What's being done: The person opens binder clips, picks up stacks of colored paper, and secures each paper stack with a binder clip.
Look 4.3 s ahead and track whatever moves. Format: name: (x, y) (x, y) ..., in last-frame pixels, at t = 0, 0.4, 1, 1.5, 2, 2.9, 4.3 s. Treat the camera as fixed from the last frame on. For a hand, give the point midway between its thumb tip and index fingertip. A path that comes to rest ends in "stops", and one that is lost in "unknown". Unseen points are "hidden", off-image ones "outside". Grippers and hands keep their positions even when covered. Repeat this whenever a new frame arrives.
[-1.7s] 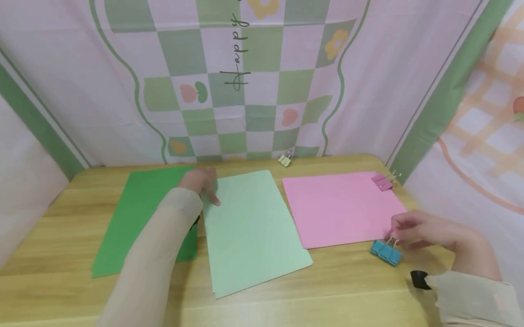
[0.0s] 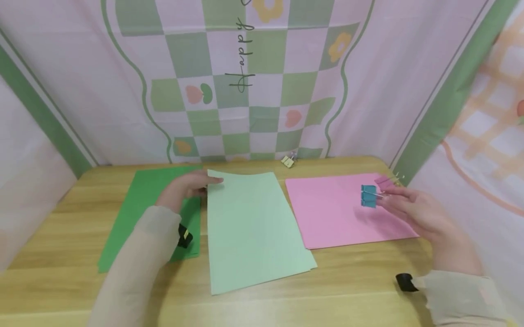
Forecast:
light green paper stack: (254, 226) (254, 227) (248, 219) (242, 203) (244, 198) (248, 199) (250, 201)
blue binder clip: (369, 196) (362, 191) (364, 177) (326, 170) (318, 170) (308, 174) (296, 176)
left hand: (226, 178) (226, 189) (219, 175) (213, 162) (213, 158) (218, 157) (221, 160)
right hand: (397, 196) (388, 191) (386, 175) (349, 166) (341, 166) (330, 170) (319, 171)

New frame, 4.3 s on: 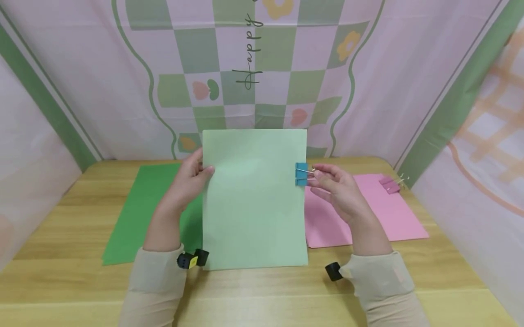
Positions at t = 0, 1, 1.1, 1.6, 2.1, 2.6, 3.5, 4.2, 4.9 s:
light green paper stack: (255, 198) (252, 207) (252, 207) (252, 210) (251, 220) (254, 225) stops
blue binder clip: (301, 174) (295, 184) (295, 184) (295, 187) (289, 195) (289, 197) stops
left hand: (227, 156) (228, 165) (228, 165) (228, 169) (231, 176) (232, 180) (226, 185) (211, 182) (166, 179)
right hand: (325, 169) (317, 178) (317, 178) (315, 182) (310, 191) (306, 194) (310, 195) (319, 193) (327, 178)

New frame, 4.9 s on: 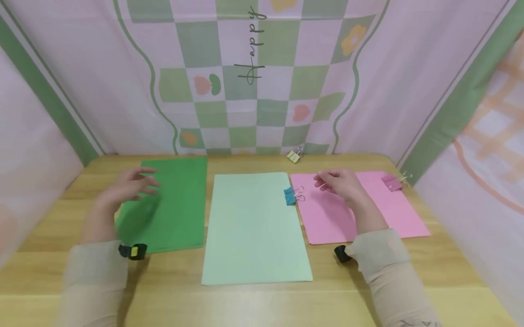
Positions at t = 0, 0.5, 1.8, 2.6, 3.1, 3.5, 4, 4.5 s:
pale yellow binder clip: (294, 156) (294, 156) (294, 156) (293, 155) (288, 160) (293, 157) (291, 149) (299, 145)
left hand: (167, 174) (161, 177) (179, 200) stops
right hand: (329, 175) (331, 159) (324, 153) (310, 150) (304, 152) (305, 149) (307, 148) (310, 149)

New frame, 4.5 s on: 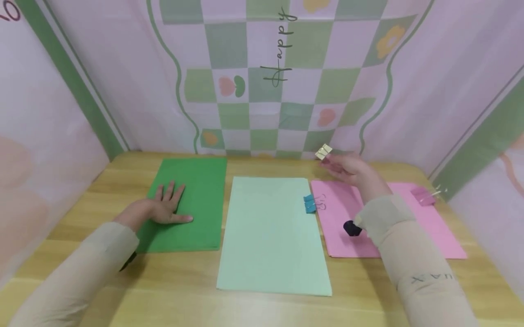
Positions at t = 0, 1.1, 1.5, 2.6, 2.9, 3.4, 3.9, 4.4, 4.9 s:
dark green paper stack: (185, 203) (183, 211) (182, 218) (180, 222) (180, 224) (177, 224) (177, 242) stops
pale yellow binder clip: (323, 152) (331, 160) stops
left hand: (200, 201) (199, 209) (197, 215) (189, 181) (190, 182) (187, 181) (178, 186) (176, 182) (172, 196)
right hand: (333, 156) (343, 165) stops

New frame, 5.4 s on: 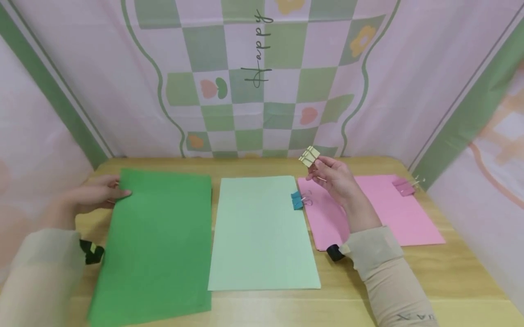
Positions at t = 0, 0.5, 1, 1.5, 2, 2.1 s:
dark green paper stack: (159, 243) (155, 229) (160, 209) (156, 193) (177, 169) (189, 169)
pale yellow binder clip: (309, 156) (309, 157) (308, 156) (306, 156) (300, 160) (299, 160)
left hand: (144, 191) (124, 182) (128, 158) (110, 135) (124, 116) (131, 115)

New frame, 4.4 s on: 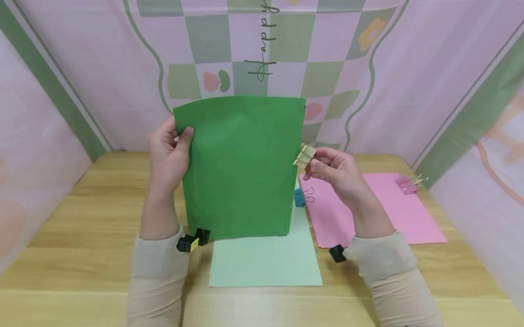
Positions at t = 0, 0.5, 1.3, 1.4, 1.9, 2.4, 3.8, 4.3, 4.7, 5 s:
dark green paper stack: hidden (244, 168) (245, 169) (245, 169) (251, 170) (253, 188) (252, 209) (246, 205) (235, 193) (231, 189)
pale yellow binder clip: hidden (301, 160) (296, 165) (296, 165) (298, 165) (295, 168) (286, 182) (284, 180) (290, 171) (287, 170)

